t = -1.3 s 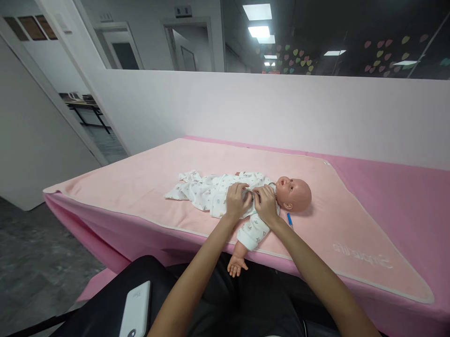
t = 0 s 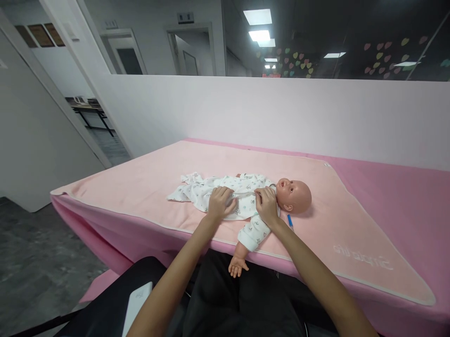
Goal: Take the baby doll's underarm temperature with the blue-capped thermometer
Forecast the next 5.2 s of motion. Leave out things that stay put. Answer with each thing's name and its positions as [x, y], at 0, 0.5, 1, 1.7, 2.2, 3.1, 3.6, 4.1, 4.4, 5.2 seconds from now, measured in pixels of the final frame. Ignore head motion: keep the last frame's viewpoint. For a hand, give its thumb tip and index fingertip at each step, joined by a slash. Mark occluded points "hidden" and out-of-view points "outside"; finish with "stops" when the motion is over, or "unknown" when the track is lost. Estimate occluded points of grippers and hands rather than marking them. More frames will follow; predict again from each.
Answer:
blue-capped thermometer: [291, 226] [291, 226] [291, 226] [291, 226] [291, 226] [291, 226] [291, 226] [291, 226] [291, 226] [294, 234]
left hand: [234, 197]/[234, 195] [232, 197]/[233, 198] [232, 194]/[234, 194] [232, 193]/[234, 192] [233, 194]/[236, 192] [242, 197]/[252, 188] unknown

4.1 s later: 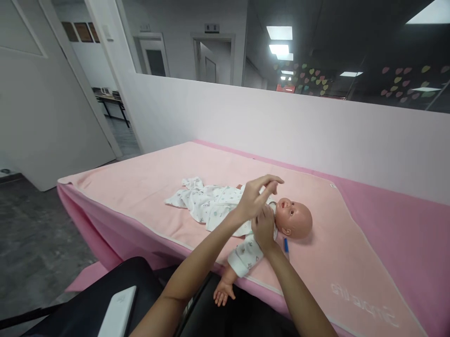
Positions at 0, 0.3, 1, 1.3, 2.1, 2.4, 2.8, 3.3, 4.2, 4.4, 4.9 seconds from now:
left hand: [276, 186]/[283, 187] [264, 198]/[266, 199] [256, 194]/[248, 200] [259, 184]/[256, 190] [268, 186]/[263, 192] [249, 192]/[252, 187] [218, 183]/[227, 186] [258, 186]/[261, 186] [268, 194]/[264, 197] [260, 186]/[257, 185] [257, 192]/[249, 193]
right hand: [256, 213]/[249, 210] [256, 214]/[248, 208] [290, 280]/[296, 278] [303, 279]/[302, 279] [270, 191]/[270, 191] [270, 194]/[270, 197] [272, 202]/[270, 207] [290, 199]/[287, 203] [291, 201]/[290, 201] [300, 200]/[294, 201] [310, 203]/[310, 199]

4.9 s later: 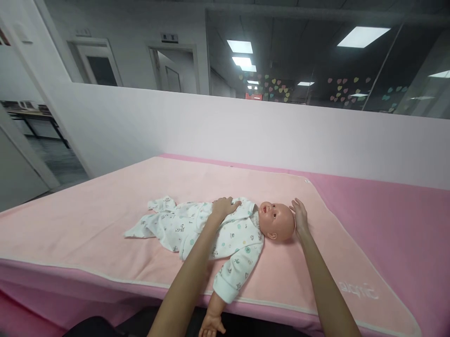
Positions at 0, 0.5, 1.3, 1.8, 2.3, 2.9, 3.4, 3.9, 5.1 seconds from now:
left hand: [239, 202]/[232, 204] [240, 203]/[232, 203] [240, 202]/[233, 203] [239, 202]/[232, 203] [240, 202]/[233, 203] [240, 202]/[233, 203] [240, 202]/[233, 203] [240, 202]/[233, 202] [230, 192]/[232, 193]
right hand: [292, 202]/[291, 199] [284, 202]/[278, 207] [286, 203]/[281, 207] [301, 200]/[293, 199] [288, 203]/[284, 207] [292, 202]/[286, 203] [290, 203]/[287, 201] [287, 203]/[282, 208] [287, 204]/[282, 207]

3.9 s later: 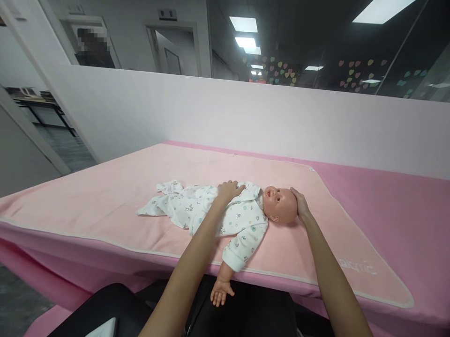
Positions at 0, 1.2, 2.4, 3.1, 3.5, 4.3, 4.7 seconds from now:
blue-capped thermometer: hidden hidden hidden [276, 148] [271, 149] [287, 245] [294, 247]
left hand: [244, 186]/[237, 187] [235, 175]/[237, 177] [243, 178]/[242, 186] [257, 188]/[259, 184] [258, 192]/[259, 193] [254, 188]/[255, 190] [250, 184]/[252, 183]
right hand: [291, 187]/[286, 192] [292, 187]/[286, 191] [252, 179]/[260, 185] [302, 148]/[292, 154] [298, 147]/[290, 153] [294, 236]/[291, 233] [253, 200]/[247, 196]

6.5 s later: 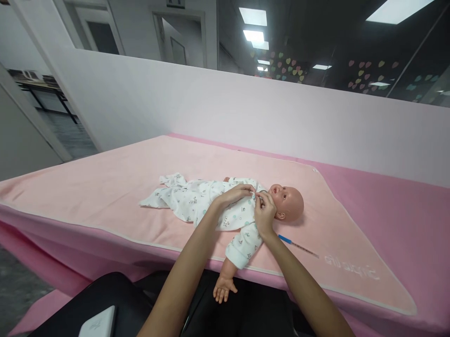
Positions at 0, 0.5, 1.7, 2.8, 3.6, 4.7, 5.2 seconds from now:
left hand: [253, 195]/[256, 197] [253, 196]/[259, 190] [243, 199]/[243, 198] [240, 201]/[241, 199] [240, 202]/[241, 200] [239, 202]/[242, 201] [222, 200]/[225, 197]
right hand: [260, 197]/[254, 195] [256, 196]/[254, 192] [246, 198]/[244, 199] [247, 198]/[244, 199] [247, 198]/[245, 202] [248, 196]/[245, 200] [230, 201]/[226, 201]

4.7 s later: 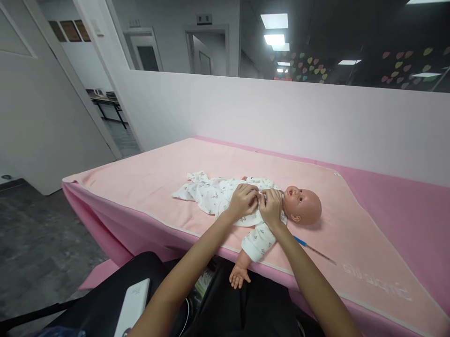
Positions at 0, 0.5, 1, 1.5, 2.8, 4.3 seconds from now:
left hand: [254, 199]/[258, 198] [239, 196]/[241, 194] [233, 196]/[240, 192] [238, 197]/[240, 197] [235, 201]/[237, 192] [240, 199]/[242, 198]
right hand: [263, 194]/[260, 197] [246, 198]/[243, 197] [241, 199]/[239, 197] [244, 196]/[240, 198] [244, 197]/[240, 198] [246, 195]/[244, 197]

